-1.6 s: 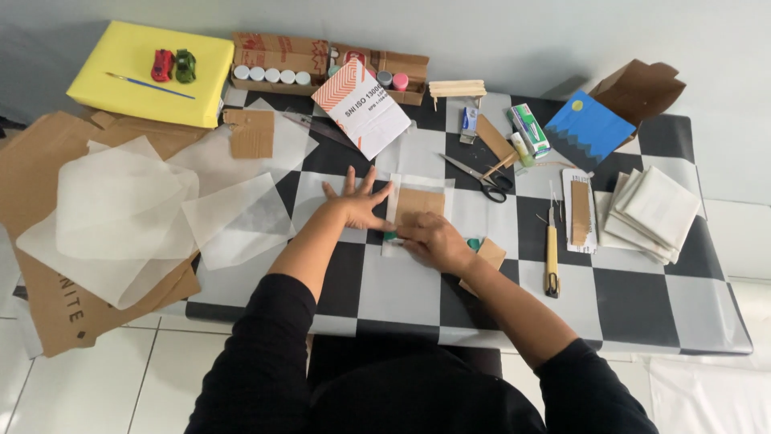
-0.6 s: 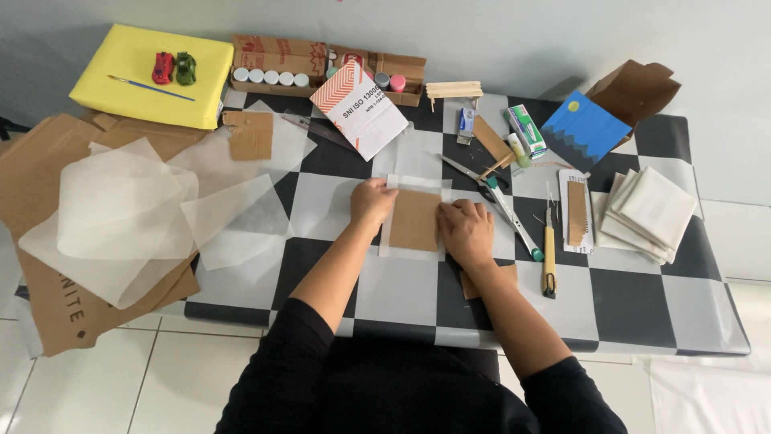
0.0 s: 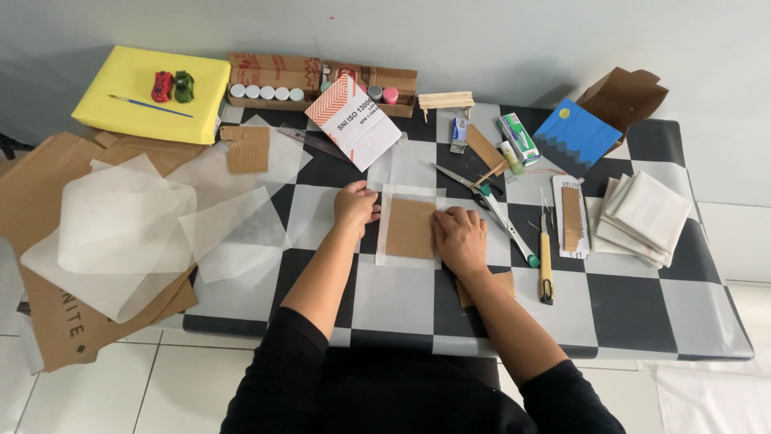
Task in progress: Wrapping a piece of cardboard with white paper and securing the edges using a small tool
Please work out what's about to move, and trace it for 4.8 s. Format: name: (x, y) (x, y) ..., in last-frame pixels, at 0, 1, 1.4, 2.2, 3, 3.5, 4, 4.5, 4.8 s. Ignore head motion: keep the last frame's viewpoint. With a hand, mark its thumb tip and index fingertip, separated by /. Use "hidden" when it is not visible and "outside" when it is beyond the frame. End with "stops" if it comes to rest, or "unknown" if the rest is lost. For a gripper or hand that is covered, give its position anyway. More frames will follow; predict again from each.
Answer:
cardboard piece wrapped in white paper: (411, 227) (410, 209) (416, 217) (409, 235) stops
left hand: (376, 194)/(363, 185) (388, 186)/(381, 179) (375, 204)/(366, 186) (401, 243)/(399, 223) (408, 245)/(407, 219) (410, 242)/(402, 228) (413, 244)/(405, 216) (411, 247)/(409, 211) (407, 241)/(410, 213)
right hand: (436, 225)/(438, 215) (442, 217)/(449, 199) (438, 219)/(439, 191) (419, 212)/(411, 202) (411, 204)/(410, 203) (409, 209)/(411, 209) (423, 211)/(422, 199) (427, 211)/(428, 215) (428, 218)/(433, 220)

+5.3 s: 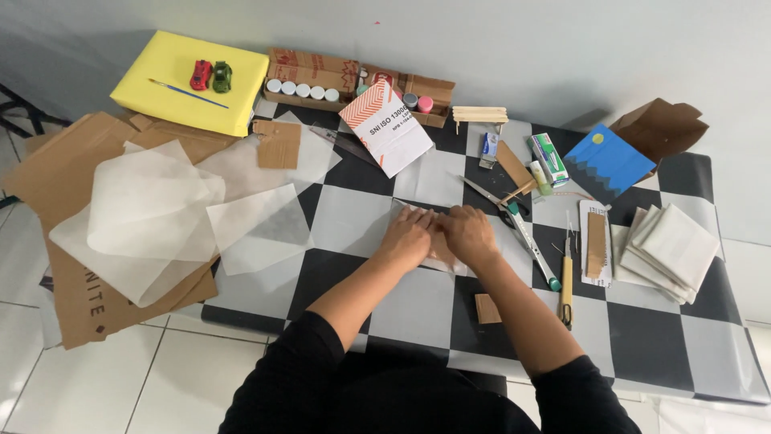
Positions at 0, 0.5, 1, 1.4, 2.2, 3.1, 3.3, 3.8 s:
green and silver stapler: (532, 246) (532, 246) (532, 246) (533, 248) (493, 229) (499, 237) stops
left hand: (436, 253)/(434, 224) (430, 250)/(434, 225) (429, 239)/(442, 219) (429, 243)/(442, 227) (437, 235)/(448, 229) (435, 241)/(445, 234) (437, 239)/(442, 236) (437, 241)/(438, 240)
right hand: (442, 222)/(442, 224) (460, 228)/(453, 225) (457, 238)/(450, 231) (501, 230)/(508, 212) (474, 230)/(474, 216) (470, 229)/(467, 217) stops

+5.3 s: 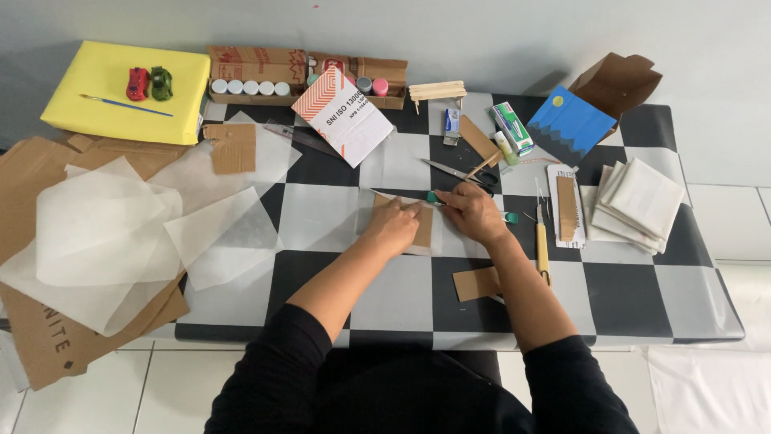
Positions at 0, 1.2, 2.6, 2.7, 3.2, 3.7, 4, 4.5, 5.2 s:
cardboard piece wrapped in white paper: (404, 224) (404, 224) (403, 226) (403, 224) (400, 227) (393, 210) (392, 207) (390, 207) (401, 204)
green and silver stapler: (472, 207) (474, 207) (485, 196) stops
left hand: (410, 224)/(412, 222) (413, 222)/(428, 206) (406, 194)/(412, 195) (402, 198)/(408, 199) (406, 205)/(410, 198) (400, 212)/(393, 210) (407, 212)/(390, 197) (406, 216)/(395, 196) (382, 235)/(389, 225)
right hand: (443, 206)/(437, 194) (441, 210)/(434, 198) (428, 214)/(431, 199) (429, 214)/(432, 199) (425, 199)/(424, 203) (413, 249)/(417, 248) (461, 194)/(459, 178) (417, 208)/(418, 202) (407, 224)/(409, 219)

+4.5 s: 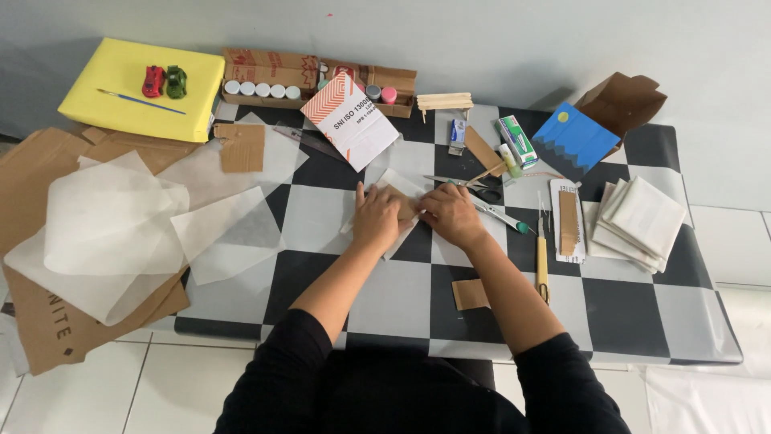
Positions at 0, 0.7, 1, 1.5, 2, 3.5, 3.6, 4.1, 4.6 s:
cardboard piece wrapped in white paper: (393, 213) (404, 211) (404, 209) (404, 210) stops
green and silver stapler: (494, 212) (494, 212) (494, 212) (494, 212) (494, 212) (486, 208) (486, 208) (422, 242) (484, 220)
left hand: (409, 223)/(399, 203) (384, 241)/(391, 231) (399, 243)/(394, 226) (407, 258)/(401, 225) (401, 260)/(404, 209) (412, 245)/(384, 207) (413, 246)/(386, 207) (413, 250)/(386, 206) (413, 253)/(385, 208)
right hand: (420, 215)/(421, 210) (409, 231)/(412, 226) (420, 225)/(420, 218) (404, 231)/(419, 219) (403, 241)/(418, 218) (464, 212)/(471, 196) (469, 211)/(469, 194) (426, 245)/(422, 232) (490, 223)/(489, 206)

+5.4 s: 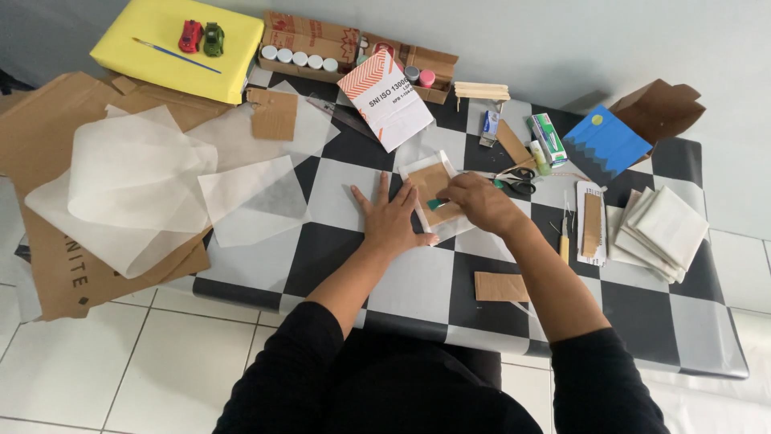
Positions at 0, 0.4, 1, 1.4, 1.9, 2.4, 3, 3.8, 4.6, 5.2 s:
green and silver stapler: (464, 198) (460, 204) (465, 204) (465, 202) (472, 196) (535, 219) stops
left hand: (436, 238)/(414, 190) (435, 238)/(413, 189) (433, 222)/(411, 192) (429, 217)/(412, 191) (416, 206)/(413, 193) (409, 181)/(381, 181) (429, 199)/(422, 194) (432, 220)/(428, 213) (416, 186)/(414, 168) (419, 178)/(418, 175)
right hand: (454, 198)/(443, 198) (439, 216)/(429, 214) (441, 218)/(435, 221) (437, 217)/(433, 219) (455, 203)/(445, 197) (488, 206)/(485, 194) (468, 205)/(465, 200) (470, 187)/(465, 181) (474, 188)/(466, 188) (472, 191)/(472, 189)

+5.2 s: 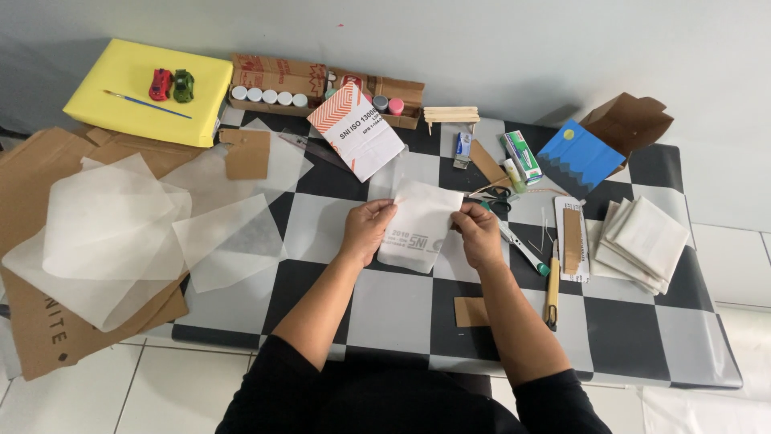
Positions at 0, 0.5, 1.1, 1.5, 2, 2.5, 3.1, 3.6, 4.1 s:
green and silver stapler: (516, 239) (516, 239) (508, 231) (495, 224) (470, 243) (432, 235) (440, 239) stops
left hand: (397, 206)/(397, 202) (395, 211)/(395, 211) (398, 215)/(396, 214) (396, 216)/(392, 215) (391, 214)/(386, 214) (395, 215)/(394, 217) (384, 228)/(390, 221) (386, 221)/(387, 224) (395, 226)/(402, 218)
right hand: (452, 214)/(452, 212) (447, 208)/(443, 200) (517, 227)/(520, 219) (486, 215)/(488, 205) (456, 234)/(450, 216) (433, 220)/(428, 213) (440, 233)/(428, 215) (418, 239)/(412, 224) (418, 237)/(410, 227)

